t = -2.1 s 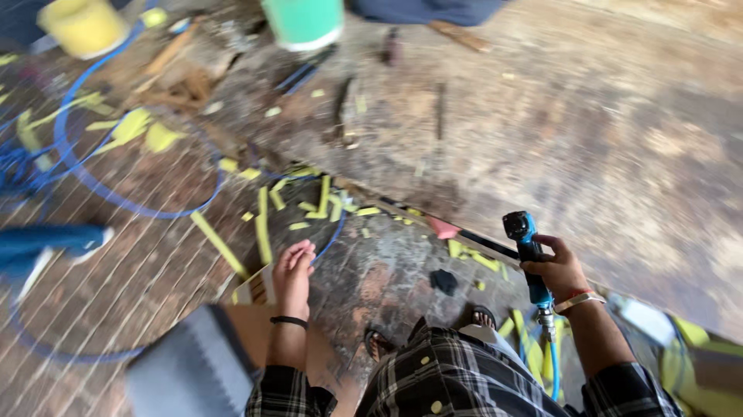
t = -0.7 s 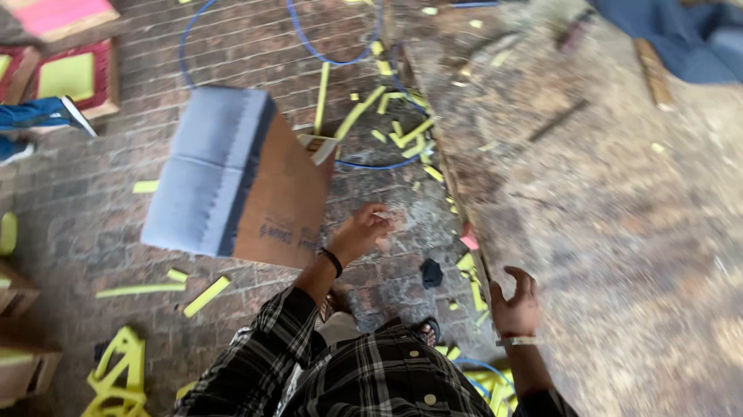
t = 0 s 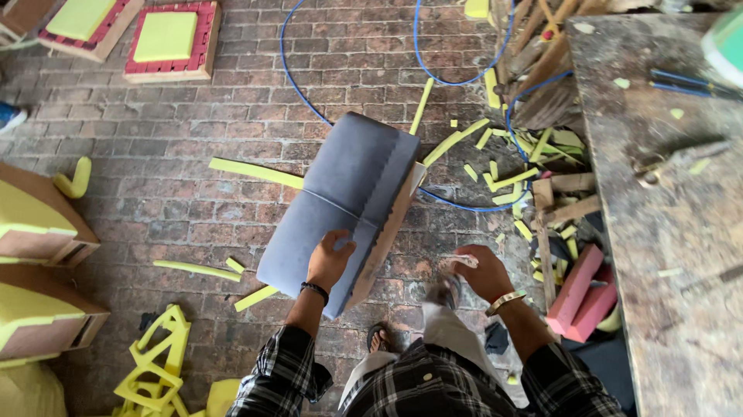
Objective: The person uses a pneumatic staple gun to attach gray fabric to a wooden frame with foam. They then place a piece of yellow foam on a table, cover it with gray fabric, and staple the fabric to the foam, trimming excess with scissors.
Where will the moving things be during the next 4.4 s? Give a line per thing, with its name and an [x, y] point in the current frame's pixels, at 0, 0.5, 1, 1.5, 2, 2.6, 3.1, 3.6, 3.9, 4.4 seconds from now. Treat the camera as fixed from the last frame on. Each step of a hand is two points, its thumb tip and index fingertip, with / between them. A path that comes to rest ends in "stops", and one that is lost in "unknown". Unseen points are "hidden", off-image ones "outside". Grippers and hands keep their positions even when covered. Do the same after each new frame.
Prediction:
wooden frame with yellow foam and gray tufted padding: [348, 214] [351, 223] [342, 239] [341, 279] [348, 284] [358, 282] [370, 285] [377, 297] [384, 302] [356, 306]
left hand: [352, 243]/[344, 232] [351, 231]/[322, 213] [323, 231]/[277, 243] [301, 289]/[251, 304] [316, 307]/[268, 322] [332, 312]/[286, 328] [336, 332]/[312, 341] [333, 410]/outside outside outside
right hand: [455, 265]/[459, 252] [392, 156]/[390, 151] [366, 222]/[345, 218] [360, 254]/[359, 253] [332, 247]/[339, 254] [331, 239]/[342, 254] [339, 250]/[349, 255] [350, 258]/[360, 264] [365, 260]/[376, 261] [379, 273]/[385, 276]

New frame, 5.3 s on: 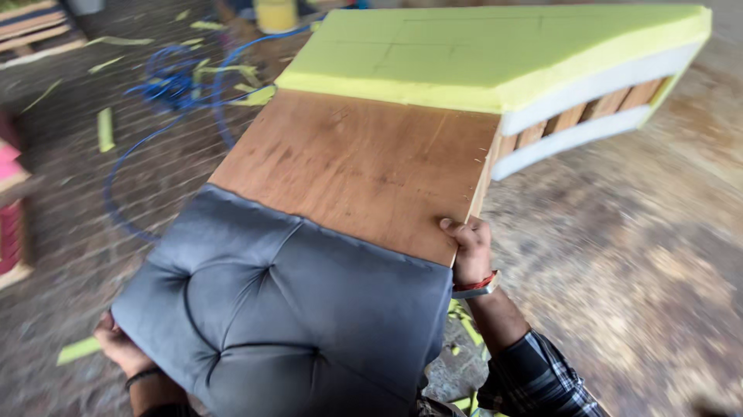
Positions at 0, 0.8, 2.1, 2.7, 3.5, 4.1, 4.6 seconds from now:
wooden frame with yellow foam and gray tufted padding: [360, 174] [685, 330] [608, 305] [612, 296] [594, 222] [619, 246] [641, 284]
left hand: [102, 315]/[122, 316] [461, 135]/[474, 146] [506, 154]/[505, 146] [533, 176]/[520, 142] [360, 266]/[404, 233] [359, 268]/[382, 241] [364, 230]/[397, 221]
right hand: [449, 225]/[436, 223] [670, 386]/[654, 380] [509, 196]/[516, 208] [507, 306]/[522, 320] [441, 311]/[441, 319] [405, 304]/[421, 309] [393, 274]/[406, 285]

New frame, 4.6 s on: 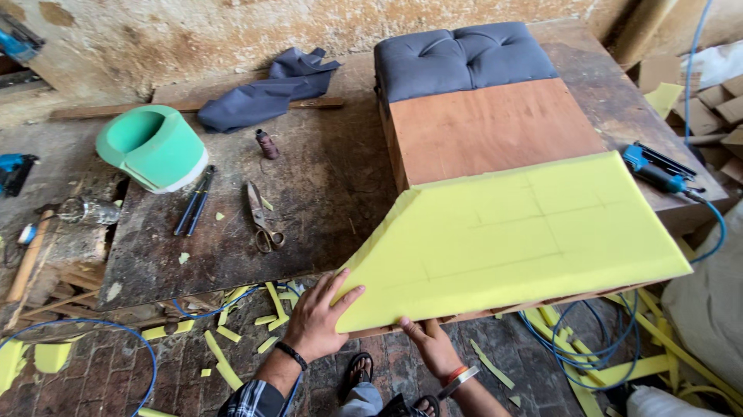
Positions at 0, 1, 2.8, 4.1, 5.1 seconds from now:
loose gray tufted fabric piece: [269, 94] [269, 94] hidden [386, 113] [456, 185]
left hand: [345, 327]/[361, 287] [287, 211]/[283, 204] unknown
right hand: [406, 319]/[413, 309] [340, 236]/[345, 226] [472, 264]/[507, 239] [533, 75]/[525, 67] [576, 169]/[559, 133]

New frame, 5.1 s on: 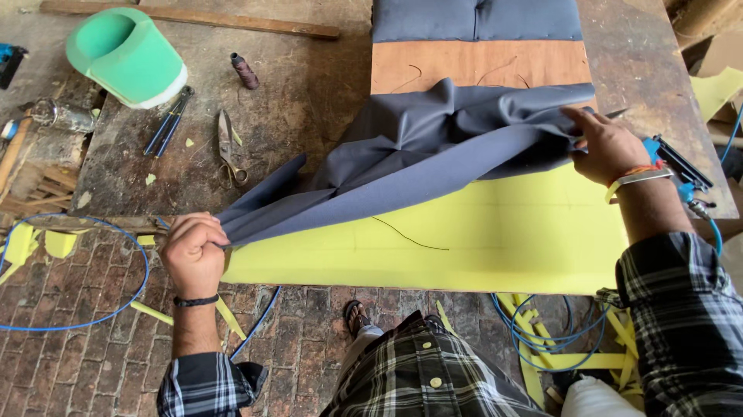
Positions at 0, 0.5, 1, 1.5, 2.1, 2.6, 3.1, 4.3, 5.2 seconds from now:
blue pneumatic staple gun: [676, 171] [676, 171] [676, 171] [676, 171] [676, 171] [676, 171] [676, 171] [676, 171] [627, 177]
loose gray tufted fabric piece: [424, 151] [444, 204] [432, 238] [420, 235] [452, 244] [453, 229] [456, 221] [434, 235] [417, 234]
left hand: [208, 231]/[219, 237] [220, 273]/[230, 282] [216, 317]/[227, 318] [421, 183]/[417, 154] [544, 180]/[542, 151] [571, 146]/[567, 128] [344, 279]/[346, 243] [320, 319]/[335, 309] [596, 302]/[583, 291]
right hand: [575, 154]/[565, 109] [644, 267]/[627, 254] [615, 327]/[606, 305] [563, 194]/[597, 181] [597, 216]/[615, 216] [588, 206]/[601, 203] [567, 208]/[571, 191] [497, 332]/[495, 312] [610, 200]/[624, 185]

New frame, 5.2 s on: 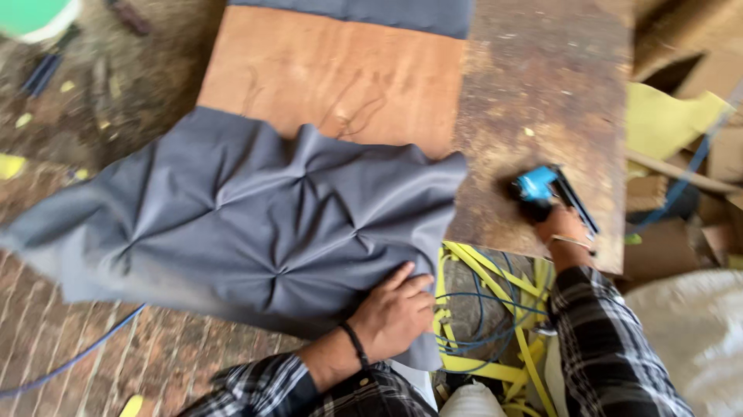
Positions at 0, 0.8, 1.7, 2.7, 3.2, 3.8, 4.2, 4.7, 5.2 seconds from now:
blue pneumatic staple gun: [550, 199] [402, 63] [382, 90] stops
loose gray tufted fabric piece: [267, 226] [304, 223] [302, 239] [289, 258] [264, 255] [182, 275] [212, 263] [253, 253] [270, 254]
left hand: [430, 328]/[426, 314] [459, 371]/[463, 360] [296, 170]/[303, 150] [335, 191]/[338, 191] [294, 228]/[293, 220] [221, 277]/[207, 258] [277, 228]/[275, 219] [357, 181]/[358, 176] [368, 165]/[368, 163]
right hand: [532, 220]/[554, 206] [412, 95]/[418, 65] [368, 198]/[372, 179] [334, 255]/[322, 243] [329, 300]/[351, 261] [301, 241]/[306, 223] [426, 392]/[417, 408] [338, 201]/[355, 201] [354, 198]/[366, 195]

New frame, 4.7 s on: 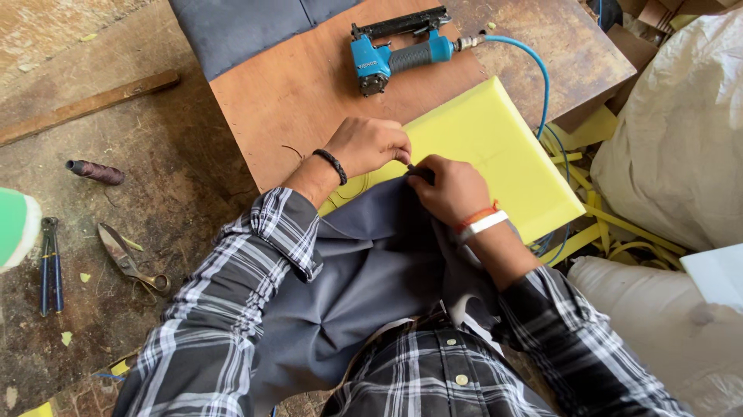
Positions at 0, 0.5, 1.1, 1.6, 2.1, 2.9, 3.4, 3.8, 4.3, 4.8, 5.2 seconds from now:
blue pneumatic staple gun: [397, 52] [397, 52] [397, 52] [397, 52] [397, 52] [458, 164] [456, 178] [450, 177] [437, 177] [466, 178] [445, 176]
loose gray tufted fabric piece: [371, 278] [380, 271] [384, 277] [384, 277] [395, 267] [394, 280] [396, 283] [401, 287] [412, 281] [402, 286] [396, 290]
left hand: [406, 154]/[402, 151] [398, 140]/[395, 139] [406, 213]/[399, 194] [403, 177]/[408, 175] [408, 169]/[411, 169] [420, 170]/[422, 166] [428, 168]/[431, 165] [431, 160]/[429, 160] [437, 162]/[437, 163] [430, 207]/[428, 192] [427, 219]/[435, 207]
right hand: [409, 178]/[419, 169] [413, 170]/[420, 161] [420, 186]/[427, 183] [418, 182]/[426, 178] [430, 102]/[431, 79] [467, 181]/[479, 198] [468, 194]/[486, 214] [466, 191]/[478, 207] [455, 199]/[470, 213] [479, 189]/[487, 201] [461, 194]/[461, 197]

